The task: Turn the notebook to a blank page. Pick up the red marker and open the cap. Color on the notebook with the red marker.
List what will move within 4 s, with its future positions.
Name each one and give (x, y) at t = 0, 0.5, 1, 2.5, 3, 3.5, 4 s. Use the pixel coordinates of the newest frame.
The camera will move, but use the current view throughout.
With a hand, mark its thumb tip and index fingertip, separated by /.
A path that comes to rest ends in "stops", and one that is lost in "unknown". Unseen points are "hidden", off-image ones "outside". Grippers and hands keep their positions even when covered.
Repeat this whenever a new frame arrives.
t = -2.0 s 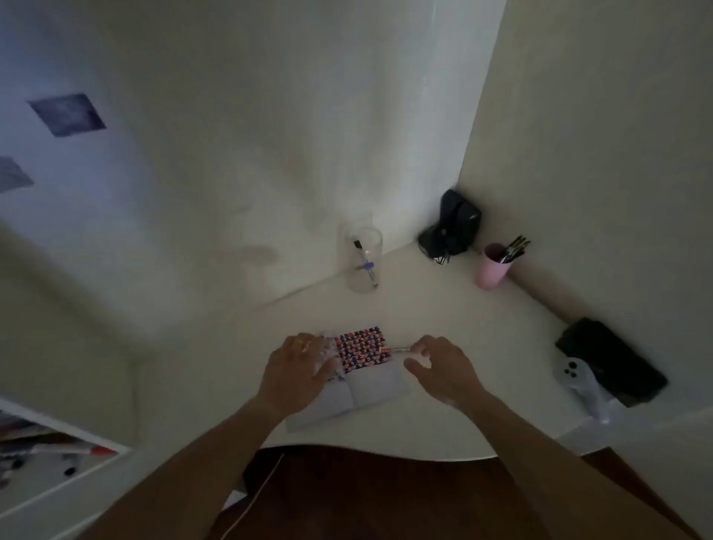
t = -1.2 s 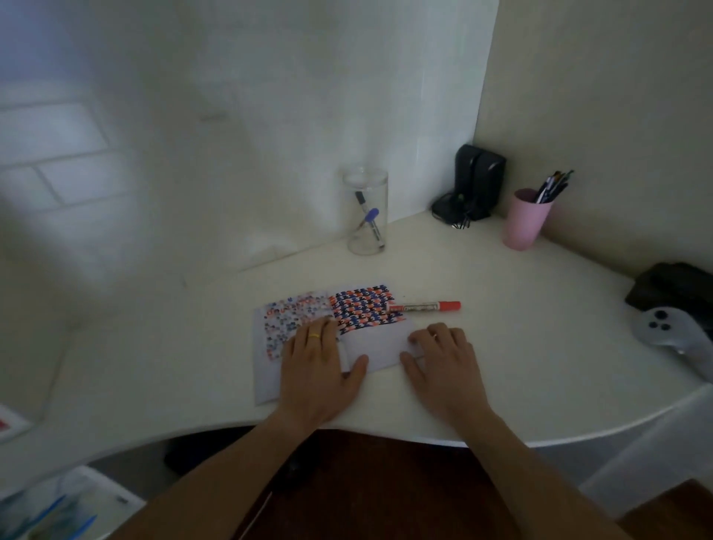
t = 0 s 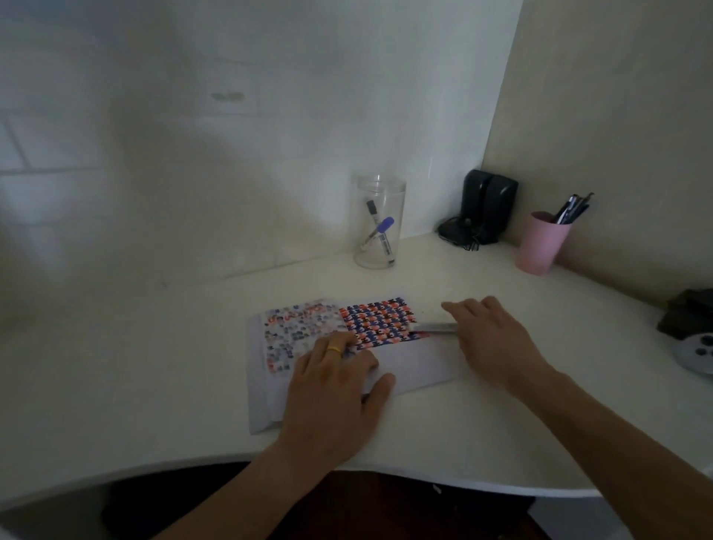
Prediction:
red whiteboard marker: (443, 327) (381, 286) (384, 294) (402, 302) (408, 323) stops
red marker cap: (418, 322) (377, 320) (387, 329) (352, 334) stops
left hand: (390, 374)/(375, 364) (370, 352)/(369, 353) (361, 289)/(359, 299) (354, 337)/(359, 325) stops
right hand: (468, 330)/(445, 302) (376, 296)/(375, 286) (377, 292)/(377, 295) (373, 322)/(373, 317) (376, 334)/(377, 330) (379, 336)/(378, 333) (382, 333)/(380, 331)

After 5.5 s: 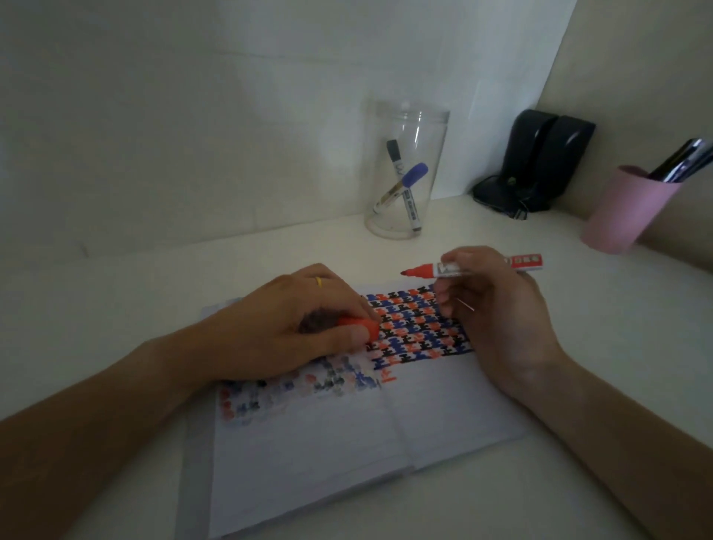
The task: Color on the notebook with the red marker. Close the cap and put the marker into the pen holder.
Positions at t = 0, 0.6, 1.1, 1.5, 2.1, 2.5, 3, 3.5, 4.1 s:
red whiteboard marker: (470, 267) (441, 273) (416, 280) (437, 266) (420, 285) (430, 294) (417, 285) (460, 31) (399, 181)
red marker cap: (360, 327) (341, 280) (351, 283) (368, 268) (356, 267) (432, 239) (429, 233) outside (408, 143)
left hand: (369, 330)/(380, 324) (344, 284)/(354, 277) (350, 296)/(361, 270) (362, 271)/(371, 261) (358, 274)/(364, 252) (338, 252)/(341, 212) (332, 269)/(338, 259) stops
right hand: (452, 261)/(445, 261) (442, 270)/(418, 264) (421, 289)/(413, 275) (453, 266)/(429, 254) (434, 293)/(418, 276) (433, 287)/(431, 234) (415, 282)/(424, 225) (475, 39)/outside (440, 99)/(428, 103)

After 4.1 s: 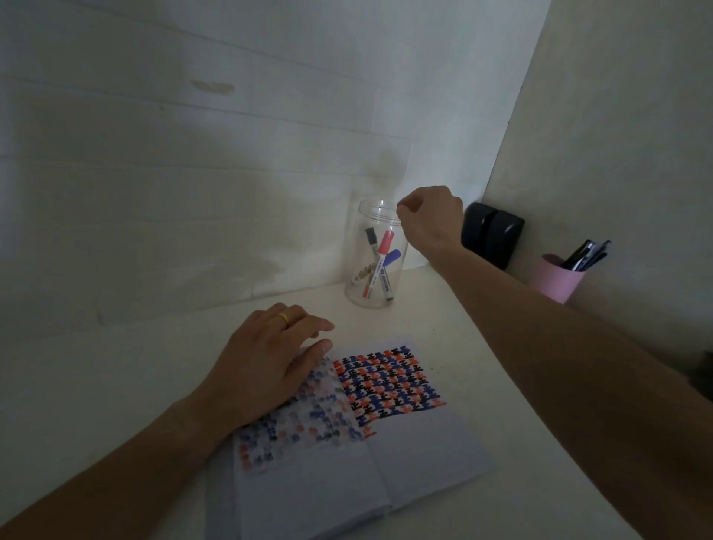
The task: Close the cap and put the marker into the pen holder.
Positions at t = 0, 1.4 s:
left hand: (324, 341)/(329, 329) (353, 387)/(362, 373)
right hand: (407, 207)/(399, 208) (430, 388)/(424, 381)

